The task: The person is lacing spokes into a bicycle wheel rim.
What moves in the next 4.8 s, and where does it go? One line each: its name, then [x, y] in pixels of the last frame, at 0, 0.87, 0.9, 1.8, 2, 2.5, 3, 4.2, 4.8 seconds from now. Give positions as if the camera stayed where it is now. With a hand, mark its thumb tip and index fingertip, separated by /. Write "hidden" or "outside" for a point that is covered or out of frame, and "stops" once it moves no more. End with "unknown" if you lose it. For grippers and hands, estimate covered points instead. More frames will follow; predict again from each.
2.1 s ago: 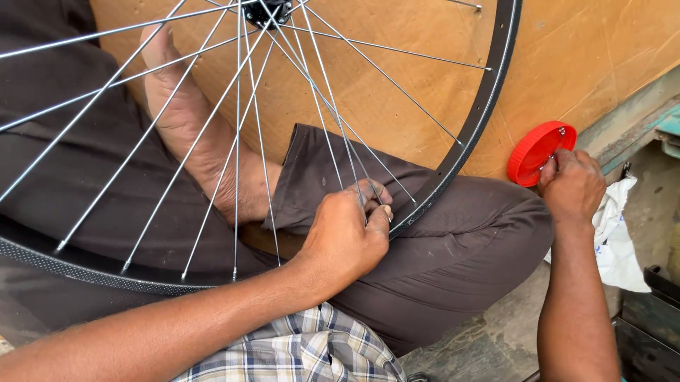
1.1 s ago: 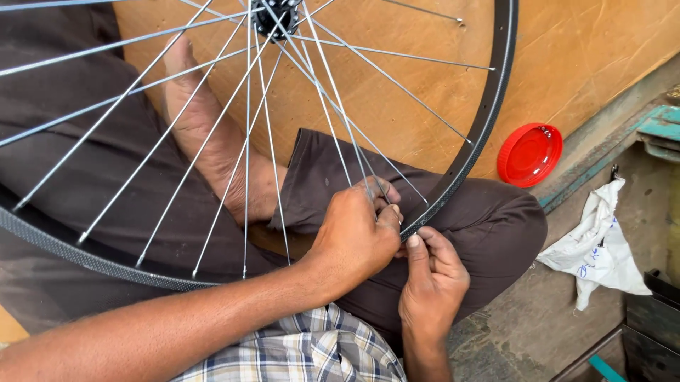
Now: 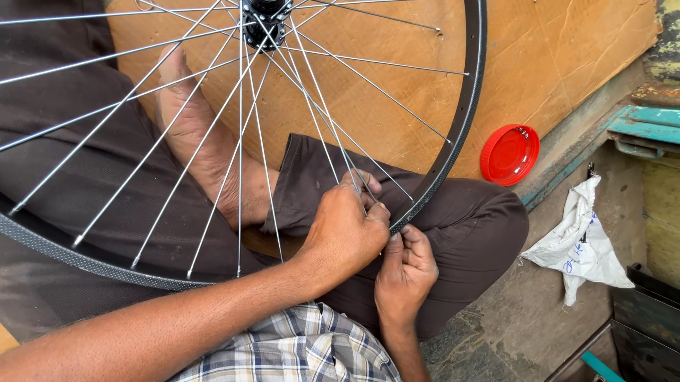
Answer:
left hand: [381, 209]/[374, 191] [380, 209]/[370, 187] [380, 209]/[371, 187] [378, 210]/[368, 185] [384, 210]/[368, 183] [373, 215]/[369, 176] [372, 219]/[370, 178] [375, 218]/[370, 176] [377, 205]/[364, 184]
right hand: [392, 235]/[395, 225] [414, 207]/[416, 200] [414, 207]/[416, 200] [389, 233]/[396, 217] [387, 229]/[392, 218] [389, 234]/[400, 221] [391, 234]/[394, 225] [392, 231]/[395, 220] [414, 228]/[439, 206]

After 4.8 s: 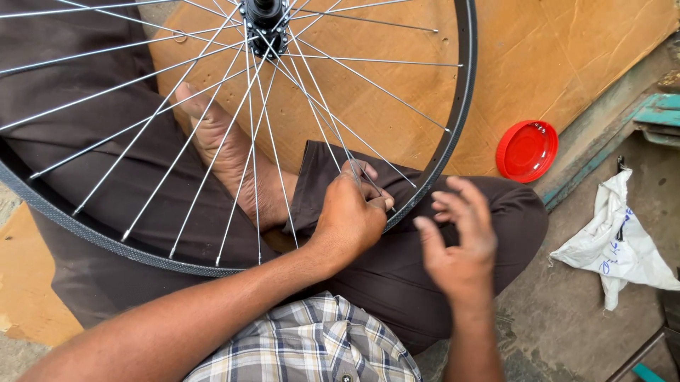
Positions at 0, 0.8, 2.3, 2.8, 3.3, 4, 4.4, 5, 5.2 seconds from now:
black bicycle wheel with silver spokes: [266, 35] [265, 29] [263, 23] [277, 29] [340, 66] [314, 67] [290, 58] [289, 65] [293, 60]
small silver spoke nipple: hidden hidden hidden hidden hidden [603, 170] [535, 195] [435, 233] [402, 245]
left hand: [385, 197]/[371, 179] [390, 202]/[371, 178] [400, 202]/[372, 177] [399, 212]/[376, 185] [370, 239]/[340, 214] [406, 242]/[400, 231] [402, 228]/[391, 201] [395, 230]/[386, 206] [389, 235]/[384, 203]
right hand: [423, 216]/[444, 190] outside [457, 15]/outside [562, 28]/[562, 30] [543, 174]/[548, 166] [609, 176]/[599, 170] [410, 261]/[407, 248] [408, 257]/[408, 247] [408, 255]/[410, 246]

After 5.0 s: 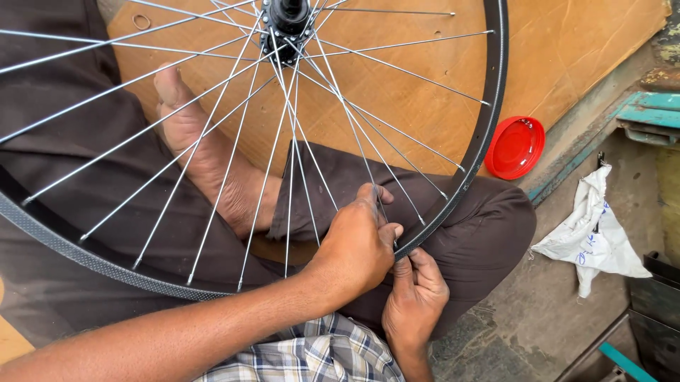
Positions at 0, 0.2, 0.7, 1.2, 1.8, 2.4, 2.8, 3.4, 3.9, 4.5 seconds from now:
black bicycle wheel with silver spokes: [285, 40] [291, 35] [314, 29] [312, 38] [314, 37] [323, 61] [311, 64] [321, 38] [325, 3] outside
small silver spoke nipple: [430, 230] [396, 242] [396, 249] hidden hidden hidden hidden hidden hidden hidden
left hand: [394, 227]/[385, 201] [387, 232]/[382, 199] [402, 235]/[395, 228] [411, 248]/[389, 242] [405, 250]/[383, 242] [413, 263]/[387, 249] [224, 299]/[262, 264] [365, 156]/[360, 128] [366, 123]/[366, 124] [347, 84]/[353, 92]
right hand: [402, 254]/[401, 244] [402, 252]/[404, 243] [396, 261]/[404, 253] [394, 266]/[402, 255] [394, 265]/[397, 253] [475, 199]/[503, 141] [438, 252]/[450, 221] [435, 54]/[445, 17] [377, 66]/[380, 52] [396, 34]/[387, 33]

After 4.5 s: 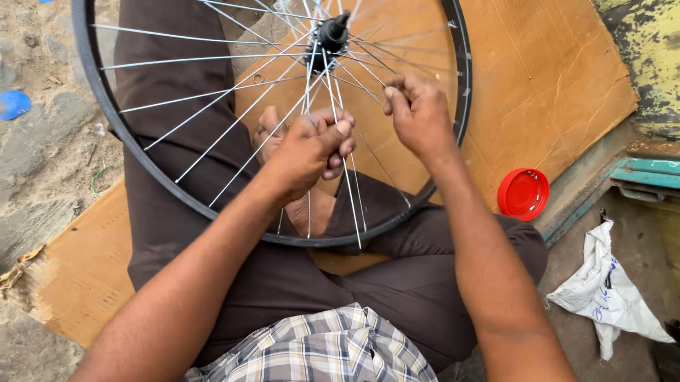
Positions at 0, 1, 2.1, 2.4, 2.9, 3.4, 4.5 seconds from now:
black bicycle wheel with silver spokes: [325, 49] [374, 69] [328, 62] [315, 62] [316, 64] [318, 64] [325, 66]
small silver spoke nipple: hidden hidden hidden [416, 252] [411, 229] stops
left hand: [350, 121]/[355, 128] [403, 230]/[405, 225] [408, 215]/[405, 209] [405, 210]/[400, 206] [403, 209]/[398, 204] [403, 210]/[399, 204] [408, 216]/[398, 198]
right hand: [390, 91]/[384, 91] [577, 245]/[579, 235] [545, 252]/[543, 247] [419, 258]/[419, 251] [417, 239]/[428, 232] [411, 241]/[437, 233] [414, 240]/[420, 233]

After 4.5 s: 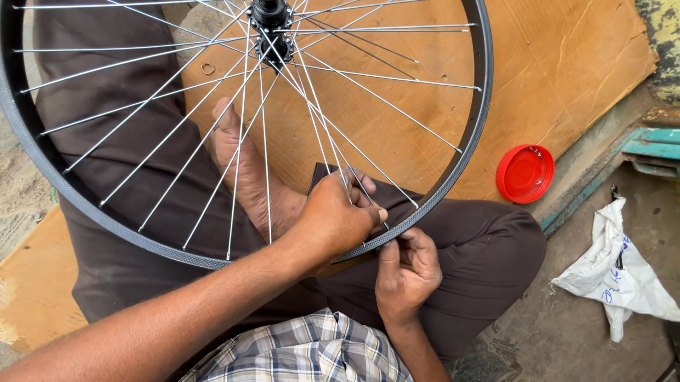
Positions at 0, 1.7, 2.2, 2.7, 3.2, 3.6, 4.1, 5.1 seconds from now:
black bicycle wheel with silver spokes: [273, 40] [292, 24] [300, 24] [276, 0] outside outside outside outside
left hand: [381, 212]/[370, 193] [386, 210]/[373, 187] [372, 203]/[372, 180] [370, 186]/[370, 164] [369, 187]/[373, 164] [368, 188]/[373, 163] [376, 189]/[378, 166] [378, 194]/[382, 166]

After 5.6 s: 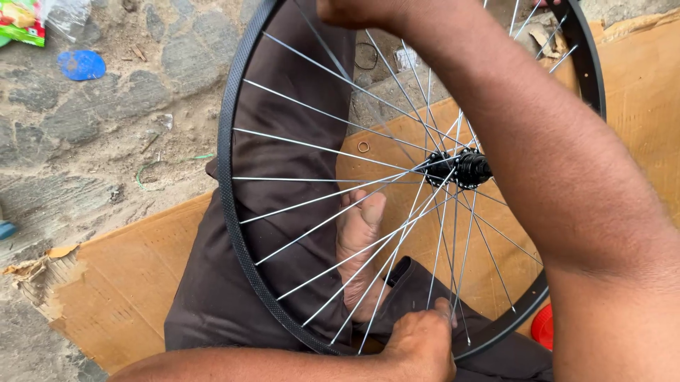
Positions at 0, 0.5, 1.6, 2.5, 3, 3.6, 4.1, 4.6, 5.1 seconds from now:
black bicycle wheel with silver spokes: [455, 170] [454, 171] [444, 174] [466, 171] [461, 174] [476, 226] [475, 205] [481, 207] [519, 267]
left hand: [435, 350]/[445, 322] [433, 359]/[441, 324] [430, 359]/[440, 325] [433, 356]/[437, 318] [455, 366]/[458, 338] [476, 379]/[470, 339] [469, 370]/[467, 342] [469, 377]/[462, 339] outside/[462, 354]

